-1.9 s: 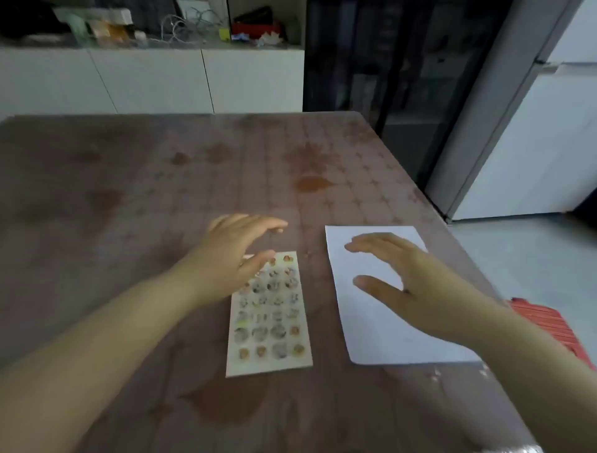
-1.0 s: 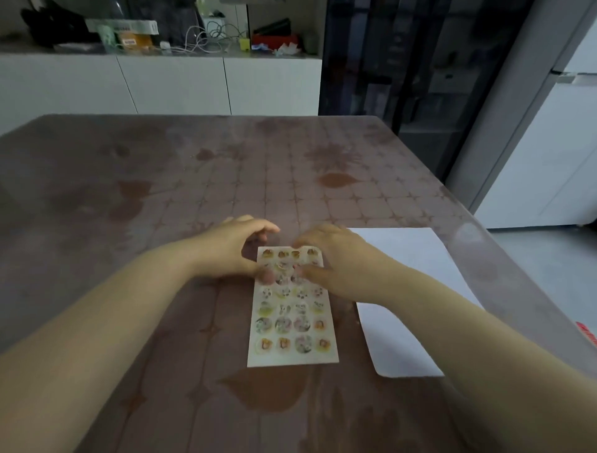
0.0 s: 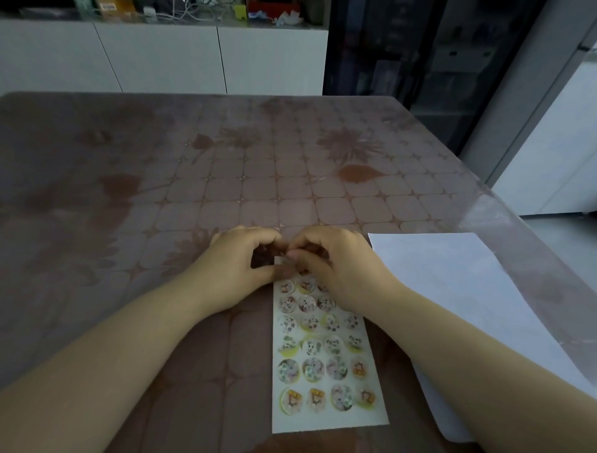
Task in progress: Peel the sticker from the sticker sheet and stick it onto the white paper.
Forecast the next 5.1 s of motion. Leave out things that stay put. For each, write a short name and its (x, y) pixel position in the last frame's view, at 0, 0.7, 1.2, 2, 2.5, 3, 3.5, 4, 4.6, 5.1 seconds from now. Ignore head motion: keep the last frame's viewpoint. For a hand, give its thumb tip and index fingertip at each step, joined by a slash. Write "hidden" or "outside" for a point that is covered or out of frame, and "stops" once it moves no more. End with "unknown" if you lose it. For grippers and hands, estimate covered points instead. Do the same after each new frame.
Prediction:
sticker sheet: (324, 336) (328, 330) (338, 333) (337, 334) (335, 325) (332, 326) (315, 320) (328, 320) (338, 322) (324, 315)
round orange sticker: (287, 265) (288, 259) (284, 267) (313, 224) (390, 244) (384, 250) stops
round orange sticker: (303, 261) (303, 261) (303, 261) (303, 261) (303, 261) (303, 261) (303, 261) (303, 261) (308, 255) (416, 232)
left hand: (304, 270)/(300, 256) (299, 262)/(298, 256) (291, 252)/(290, 263) (291, 257)/(290, 263) (294, 240)/(302, 252) (300, 254)/(305, 252) (293, 246)/(301, 248) (293, 245)/(304, 236) (320, 266)/(315, 232) (310, 263)/(313, 237)
right hand: (290, 251)/(286, 255) (289, 260)/(284, 254) (280, 270)/(281, 256) (308, 227)/(308, 212) (384, 247)/(387, 230) (375, 249)/(385, 232) (378, 233)/(385, 240) (311, 251)/(310, 242) (311, 254)/(309, 252) (408, 231)/(417, 238)

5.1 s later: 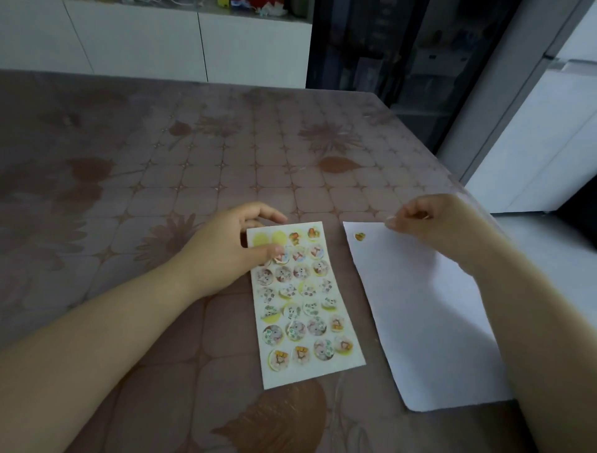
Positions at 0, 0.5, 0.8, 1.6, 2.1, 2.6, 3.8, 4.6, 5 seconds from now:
sticker sheet: (300, 299) (299, 298) (298, 296) (303, 303) (301, 305) (301, 306) (300, 310) (295, 311) (295, 309)
round orange sticker: (390, 220) (382, 235) (382, 235) hidden hidden hidden (381, 235) stops
round orange sticker: (296, 237) (296, 237) (296, 237) (296, 237) (288, 240) (290, 243) (406, 234) stops
left hand: (287, 248)/(290, 223) (287, 247)/(291, 227) (285, 247)/(288, 225) (283, 255)/(291, 232) (282, 225)/(288, 241) (300, 259)/(295, 240) (300, 260)/(293, 256) (295, 263)/(292, 251) (294, 262)/(294, 247)
right hand: (382, 219)/(390, 226) (374, 234)/(383, 233) (376, 231)/(387, 226) (287, 244)/(290, 223) (286, 239)/(288, 237) (289, 240)/(294, 242) (399, 232)/(405, 231) (371, 211)/(379, 216) (303, 239)/(303, 230)

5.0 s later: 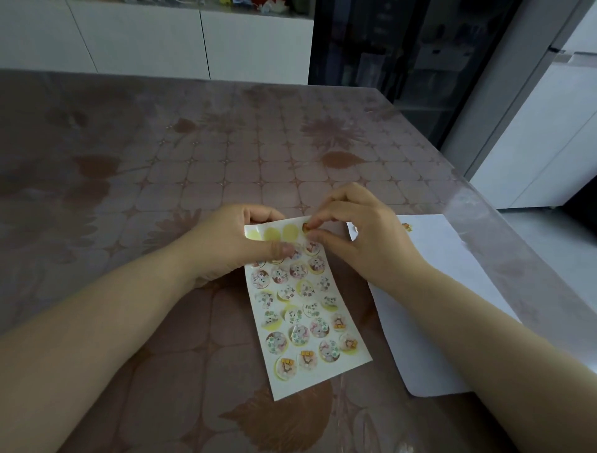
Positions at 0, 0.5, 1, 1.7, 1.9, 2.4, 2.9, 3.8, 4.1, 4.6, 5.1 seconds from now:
sticker sheet: (299, 301) (301, 302) (302, 302) (300, 304) (300, 304) (299, 305) (305, 299) (304, 285) (317, 286) (324, 289) (324, 287)
round orange sticker: (308, 227) (318, 222) (318, 224) (414, 185) (431, 222) (432, 223) (428, 225) stops
left hand: (298, 254)/(298, 240) (301, 257)/(300, 242) (300, 257)/(297, 243) (299, 259)/(299, 240) (302, 257)/(301, 242) (304, 258)/(305, 242) (292, 248)/(297, 227) (276, 220)/(289, 210) (283, 212)/(297, 200) (302, 222)/(293, 176) (297, 260)/(308, 182)
right hand: (307, 231)/(307, 223) (325, 214)/(328, 223) (309, 236)/(314, 224) (413, 187)/(411, 180) (430, 219)/(427, 219) (429, 220)/(429, 221) (423, 221)/(427, 221) (363, 185)/(369, 201) (277, 248)/(287, 230) (286, 245)/(282, 243) (292, 245)/(290, 241)

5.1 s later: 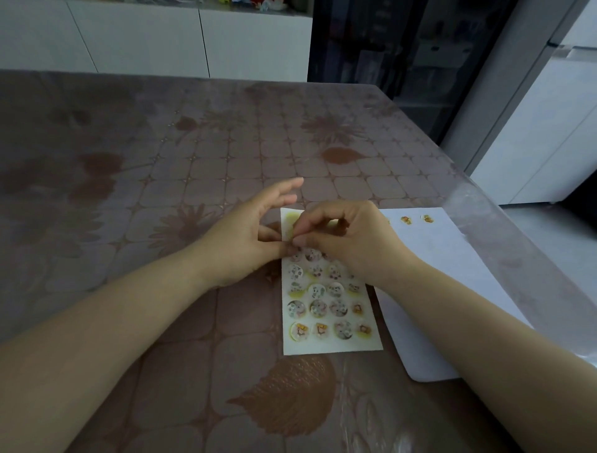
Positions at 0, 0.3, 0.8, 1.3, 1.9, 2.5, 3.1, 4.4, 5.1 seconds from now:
sticker sheet: (326, 278) (322, 282) (305, 255) (305, 254) (305, 258) (318, 263) (317, 270) (315, 268) (313, 266)
round pink sticker: (296, 242) (345, 210) (372, 239) (369, 239) stops
round pink sticker: (288, 217) (288, 217) (288, 217) (288, 217) (288, 217) (302, 215) (305, 214) (394, 238) (394, 240)
left hand: (300, 252)/(310, 176) (301, 250)/(311, 184) (282, 229)/(291, 185) (284, 227)/(292, 186) (289, 234)/(300, 172) (299, 234)/(312, 189) (298, 241)/(314, 208) (297, 240)/(309, 208) (295, 242)/(303, 192)
right hand: (295, 237)/(293, 233) (338, 209)/(343, 210) (363, 239)/(366, 224) (359, 239)/(378, 223) (329, 212)/(337, 210) (307, 212)/(304, 213) (314, 211)/(307, 212) (383, 233)/(389, 233) (386, 238)/(416, 228)

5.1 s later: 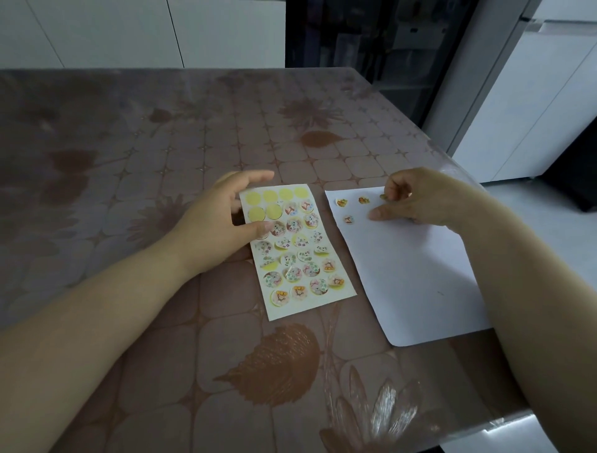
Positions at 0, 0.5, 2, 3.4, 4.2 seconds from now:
sticker sheet: (294, 248) (293, 244) (289, 259) (287, 260) (283, 253)
round pink sticker: (291, 207) (291, 207) (403, 210) (392, 213) (392, 213)
left hand: (275, 226)/(278, 174) (273, 229)/(260, 154) (291, 230)/(282, 154) (285, 230)/(281, 167) (276, 204)/(278, 172)
right hand: (365, 216)/(393, 204) (295, 200)/(297, 188) (395, 212)/(397, 190) (352, 194)/(367, 192) (297, 212)/(291, 189)

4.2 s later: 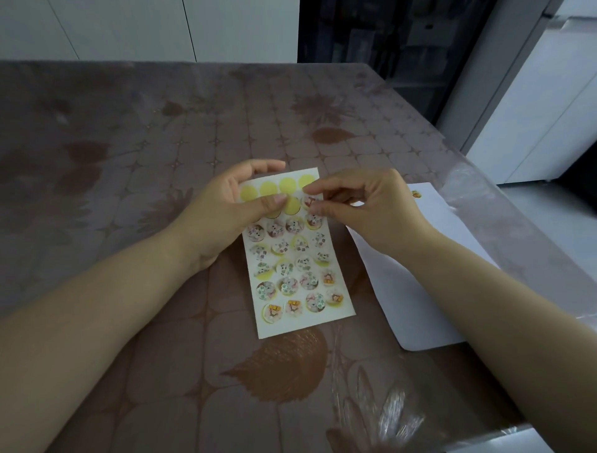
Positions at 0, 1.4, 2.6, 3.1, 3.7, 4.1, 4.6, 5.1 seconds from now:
sticker sheet: (292, 249) (287, 257) (291, 249) (293, 252) (300, 233) (306, 240) (307, 236) (296, 231)
round pink sticker: (311, 201) (322, 188) (427, 210) (426, 206) (421, 205) (416, 204) (416, 204) hidden
round pink patterned sticker: (256, 233) (256, 233) (256, 233) (256, 233) (256, 233) (272, 216) (279, 214) (359, 222)
left hand: (287, 199)/(290, 168) (292, 208)/(294, 171) (277, 193)/(285, 164) (269, 207)/(292, 157) (274, 193)/(274, 149) (278, 188)/(277, 145) (277, 188)/(281, 145) (266, 189)/(272, 141)
right hand: (308, 209)/(303, 184) (325, 189)/(322, 188) (416, 210)/(419, 207) (415, 206)/(429, 198) (343, 245)/(334, 174) (273, 216)/(278, 200) (280, 212)/(278, 209) (350, 224)/(354, 204)

